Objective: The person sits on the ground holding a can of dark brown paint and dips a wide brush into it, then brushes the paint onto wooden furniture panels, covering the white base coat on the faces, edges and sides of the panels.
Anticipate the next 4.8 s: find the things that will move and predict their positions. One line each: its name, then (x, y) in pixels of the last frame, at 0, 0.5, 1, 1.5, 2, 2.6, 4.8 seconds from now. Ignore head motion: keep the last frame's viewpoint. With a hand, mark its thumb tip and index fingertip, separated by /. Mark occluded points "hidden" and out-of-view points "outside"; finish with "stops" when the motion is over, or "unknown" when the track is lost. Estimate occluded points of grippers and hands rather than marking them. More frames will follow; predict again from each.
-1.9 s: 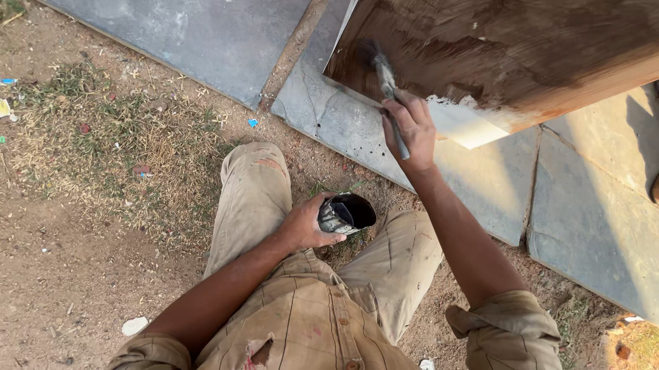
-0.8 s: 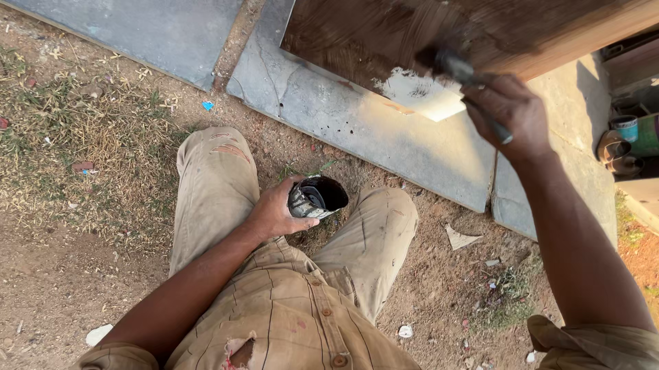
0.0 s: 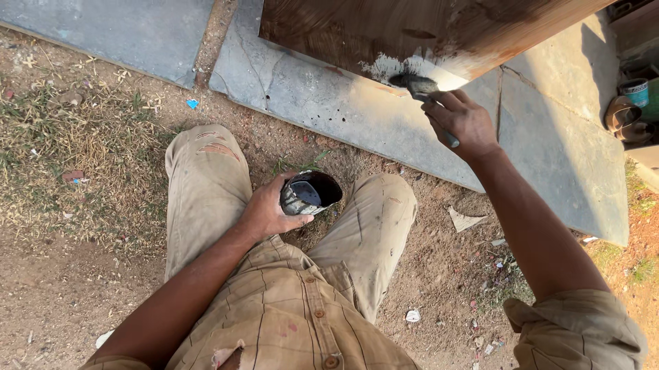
wide paintbrush with grey handle: (428, 101) (403, 102) (398, 99) (451, 79) (452, 98) (431, 103) (430, 135)
right hand: (432, 113)/(427, 103) (410, 116)/(403, 105) (405, 119)/(400, 109) (451, 91)/(447, 88) (450, 120)/(448, 111) (430, 123)/(425, 113) (439, 127)/(436, 123)

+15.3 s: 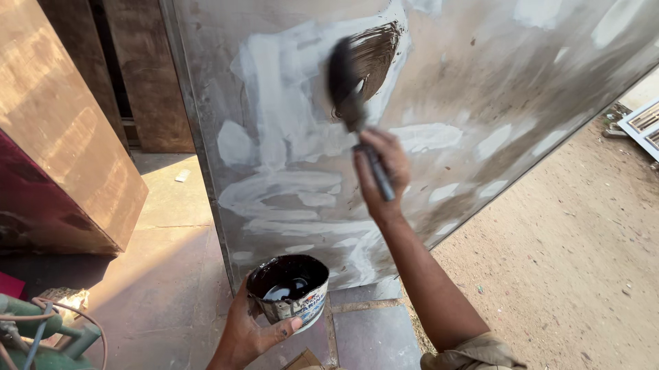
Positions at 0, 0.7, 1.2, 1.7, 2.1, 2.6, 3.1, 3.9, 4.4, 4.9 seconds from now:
small open can of dark brown paint: (289, 292) (314, 289) (335, 287) (344, 295) (340, 295) (318, 298) (290, 299) (283, 286) (301, 282) (301, 286)
wide paintbrush with grey handle: (358, 123) (421, 67) (474, 8) (356, 108) (336, 115) (305, 108) (373, 88) outside outside (259, 180)
left hand: (297, 320)/(277, 271) (321, 316)/(303, 266) (341, 313)/(320, 266) (352, 324)/(332, 272) (347, 329)/(326, 275) (327, 329)/(307, 277) (297, 329)/(279, 274) (293, 314)/(272, 267) (310, 311)/(287, 265) (314, 316)/(287, 272)
right hand: (370, 154)/(376, 138) (421, 95)/(430, 79) (453, 34)/(462, 10) (371, 126)/(366, 109) (358, 128)/(354, 110) (325, 128)/(321, 110) (363, 114)/(367, 94) (332, 19)/outside outside (271, 193)/(258, 182)

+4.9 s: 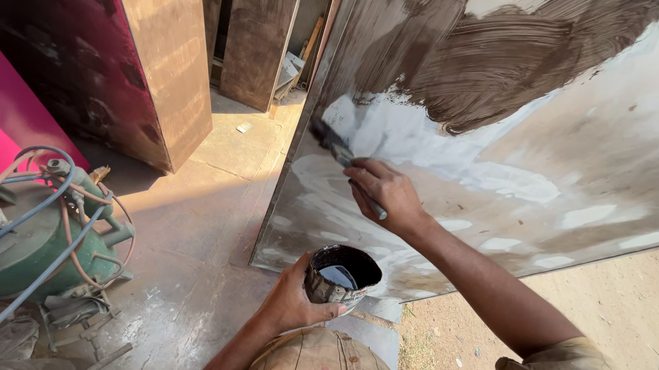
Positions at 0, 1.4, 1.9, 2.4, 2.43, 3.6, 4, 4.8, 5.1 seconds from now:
small open can of dark brown paint: (341, 277) (343, 290) (352, 292) (366, 297) (367, 298) (324, 295) (323, 291) (299, 291) (302, 291)
wide paintbrush with grey handle: (348, 164) (424, 194) (496, 181) (647, 142) (584, 144) (394, 178) (409, 154) (473, 161) (382, 162)
left hand: (345, 311)/(331, 258) (346, 321)/(332, 267) (360, 325)/(343, 274) (371, 330)/(355, 277) (370, 330)/(355, 277) (330, 332)/(306, 273) (329, 327)/(308, 268) (297, 331)/(285, 269) (298, 330)/(288, 268)
right hand: (353, 181)/(347, 166) (433, 210)/(432, 199) (499, 202)/(500, 194) (616, 133)/(632, 119) (567, 147)/(577, 135) (400, 186)/(399, 176) (408, 167)/(408, 156) (467, 169)/(475, 162) (388, 185)/(389, 175)

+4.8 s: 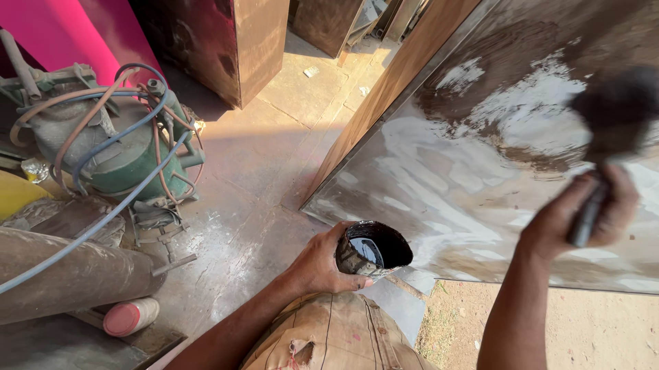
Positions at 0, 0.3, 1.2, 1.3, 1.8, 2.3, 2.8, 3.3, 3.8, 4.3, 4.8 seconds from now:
small open can of dark brown paint: (373, 250) (375, 250) (392, 261) (397, 260) (409, 265) (413, 268) (389, 246) (453, 262) (458, 265) (465, 242) (449, 214)
wide paintbrush with grey handle: (605, 159) (487, 141) (454, 153) (490, 144) (494, 127) (570, 142) (541, 256) (536, 291) (525, 286) (555, 285) (536, 202)
left hand: (369, 284)/(361, 227) (369, 283)/(363, 226) (387, 292)/(384, 236) (393, 291)/(387, 237) (413, 296)/(396, 242) (419, 300)/(397, 245) (391, 275)/(378, 221) (437, 281)/(452, 239) (440, 282)/(459, 243) (459, 270)/(456, 218) (455, 245)/(434, 196)
right hand: (593, 168)/(609, 162) (487, 166)/(492, 157) (463, 168)/(467, 156) (481, 161)/(488, 150) (478, 147)/(485, 136) (558, 154)/(562, 143) (590, 254)/(556, 256) (574, 281)/(540, 284) (541, 271)/(518, 275) (608, 285)/(571, 284) (547, 222)/(556, 211)

